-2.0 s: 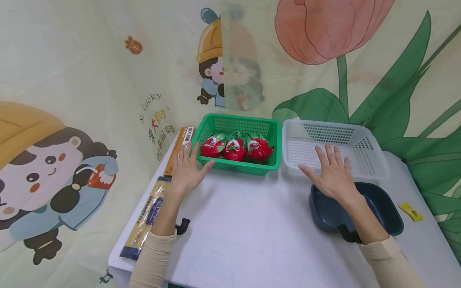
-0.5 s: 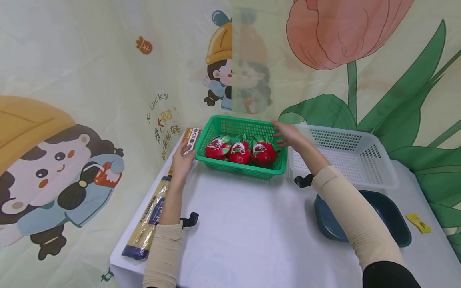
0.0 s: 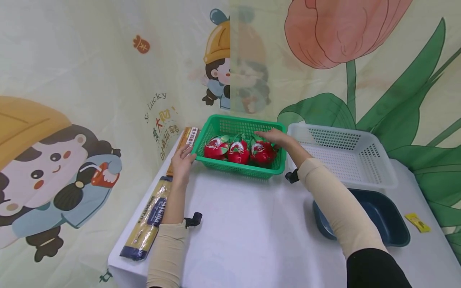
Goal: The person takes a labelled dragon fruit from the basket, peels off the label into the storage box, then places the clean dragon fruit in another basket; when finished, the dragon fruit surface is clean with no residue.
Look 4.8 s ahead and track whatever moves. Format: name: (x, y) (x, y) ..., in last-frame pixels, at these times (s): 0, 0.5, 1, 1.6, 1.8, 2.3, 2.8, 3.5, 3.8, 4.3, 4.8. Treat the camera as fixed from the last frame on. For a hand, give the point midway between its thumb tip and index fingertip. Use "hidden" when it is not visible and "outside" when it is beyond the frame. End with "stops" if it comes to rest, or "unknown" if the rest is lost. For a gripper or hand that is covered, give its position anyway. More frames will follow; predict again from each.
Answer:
red dragon fruit: (263, 153) (263, 153) (264, 154) (261, 143) (260, 140) (259, 140) (259, 144) (266, 173) (269, 186) (270, 207) (264, 217)
red and white fruit label sticker: (257, 148) (256, 150) (258, 149) (260, 139) (259, 136) (261, 135) (263, 140) (273, 171) (275, 185) (275, 206) (268, 218)
right hand: (260, 134) (256, 147) (259, 144) (262, 130) (262, 128) (264, 127) (267, 132) (277, 160) (280, 174) (279, 194) (271, 204)

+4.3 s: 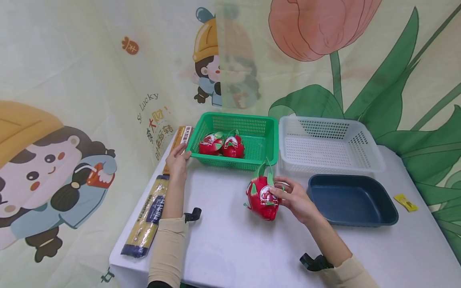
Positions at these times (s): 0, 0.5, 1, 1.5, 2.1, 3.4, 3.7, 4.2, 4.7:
red dragon fruit: (264, 197) (259, 207) (258, 202) stops
red and white fruit label sticker: (269, 196) (262, 207) (260, 202) (260, 201) (263, 199) stops
left hand: (185, 147) (185, 147) (186, 147) (186, 148) (215, 166) (251, 178) stops
right hand: (272, 185) (265, 195) (262, 190) (264, 190) (277, 184) (268, 190) stops

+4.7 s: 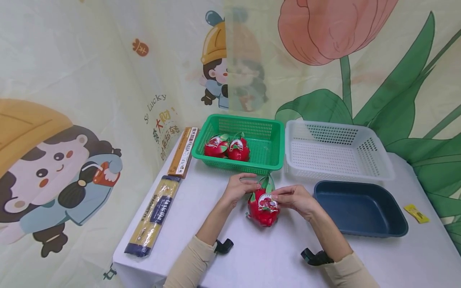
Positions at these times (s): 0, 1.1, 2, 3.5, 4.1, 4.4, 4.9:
red and white fruit label sticker: (268, 203) (274, 201) (308, 193) (327, 206) stops
right hand: (271, 196) (278, 196) (312, 187) (331, 199) (334, 195) (336, 193) (306, 179)

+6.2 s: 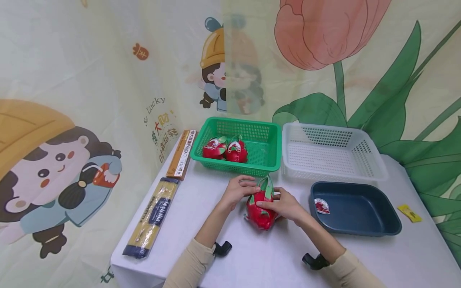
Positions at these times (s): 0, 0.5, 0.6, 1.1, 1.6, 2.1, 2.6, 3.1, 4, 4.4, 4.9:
red dragon fruit: (262, 210) (263, 209) (263, 209) (276, 208) (304, 194) (334, 162) (344, 150) (346, 148) (352, 157) (350, 160) (349, 160)
left hand: (256, 184) (256, 183) (256, 183) (253, 179) (262, 179) (283, 176) (291, 170) stops
right hand: (265, 198) (266, 197) (267, 197) (281, 197) (313, 184) (342, 154) (350, 143) (353, 140) (357, 148) stops

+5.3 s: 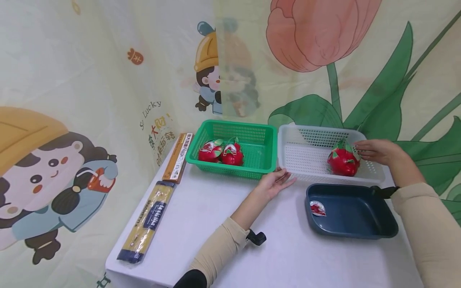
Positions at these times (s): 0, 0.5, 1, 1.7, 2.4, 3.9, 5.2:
red dragon fruit: (232, 154) (232, 154) (232, 154) (232, 154) (232, 154) (233, 154) (243, 141)
left hand: (284, 170) (282, 176) (254, 174) (202, 164) (185, 161) stops

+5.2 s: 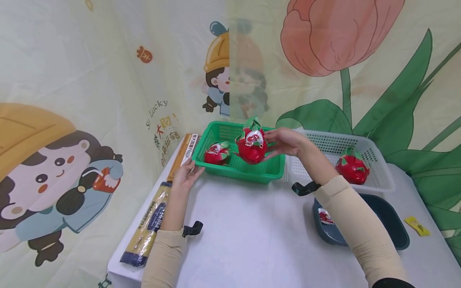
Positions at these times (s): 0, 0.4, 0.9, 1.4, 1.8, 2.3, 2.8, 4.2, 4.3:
red dragon fruit: (252, 145) (259, 152) (263, 169) (266, 188) (262, 210) (259, 220) (258, 220) (262, 218) (262, 218)
left hand: (192, 159) (192, 158) (192, 158) (191, 159) (192, 159) (192, 159) (192, 159) (240, 177) (244, 179)
right hand: (259, 137) (268, 143) (274, 158) (278, 176) (273, 198) (269, 209) (268, 208) (284, 196) (284, 197)

